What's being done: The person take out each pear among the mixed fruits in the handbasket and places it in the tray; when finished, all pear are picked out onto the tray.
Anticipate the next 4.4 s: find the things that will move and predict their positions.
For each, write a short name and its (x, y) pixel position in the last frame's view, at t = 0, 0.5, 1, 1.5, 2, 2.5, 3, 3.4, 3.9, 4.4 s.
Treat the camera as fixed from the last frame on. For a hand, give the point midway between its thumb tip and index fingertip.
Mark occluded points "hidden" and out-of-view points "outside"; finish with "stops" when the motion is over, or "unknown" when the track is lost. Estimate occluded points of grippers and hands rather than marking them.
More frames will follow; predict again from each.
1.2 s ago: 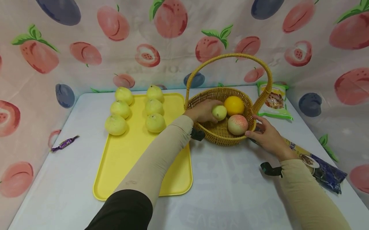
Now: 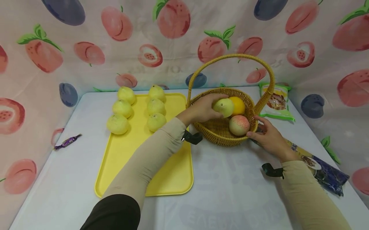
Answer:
pale yellow-green pear: (224, 107) (213, 109) (196, 113) (175, 116) (155, 119) (138, 122) (135, 126) (138, 129) stops
left hand: (227, 106) (216, 108) (198, 112) (176, 115) (157, 116) (141, 119) (136, 123) (139, 125) stops

